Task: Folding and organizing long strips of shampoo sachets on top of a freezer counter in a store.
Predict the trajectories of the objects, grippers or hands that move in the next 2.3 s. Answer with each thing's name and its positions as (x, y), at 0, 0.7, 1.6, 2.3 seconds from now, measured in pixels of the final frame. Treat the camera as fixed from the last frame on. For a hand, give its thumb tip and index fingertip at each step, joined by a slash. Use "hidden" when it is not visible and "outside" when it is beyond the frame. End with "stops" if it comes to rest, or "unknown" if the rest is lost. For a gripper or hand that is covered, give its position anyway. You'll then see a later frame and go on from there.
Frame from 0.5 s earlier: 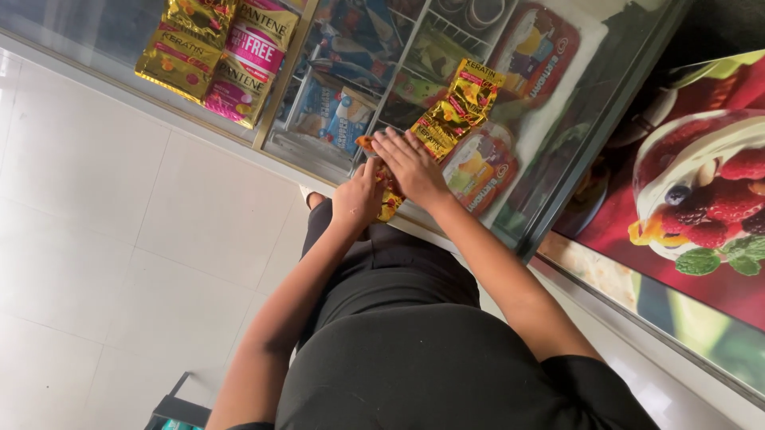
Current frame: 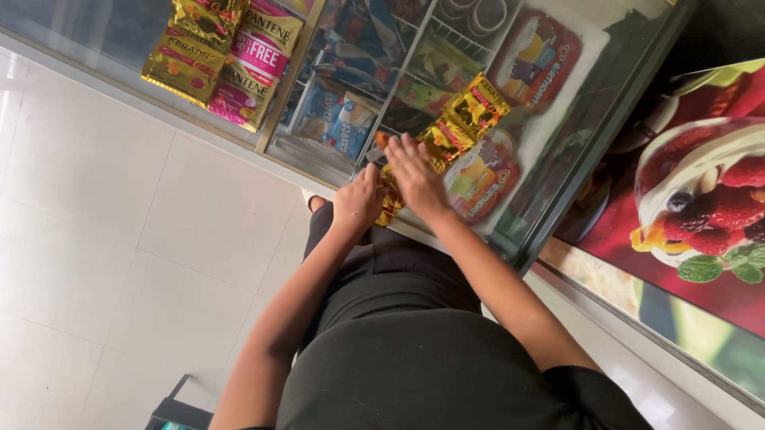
small orange cutter: (382, 140) (404, 130) (454, 84) (487, 115)
left hand: (384, 186)/(373, 175) (392, 188)/(395, 166) (425, 195)/(426, 171) (424, 198)/(423, 175)
right hand: (404, 161)/(393, 141) (415, 160)/(413, 138) (451, 124)/(446, 103) (486, 143)/(488, 125)

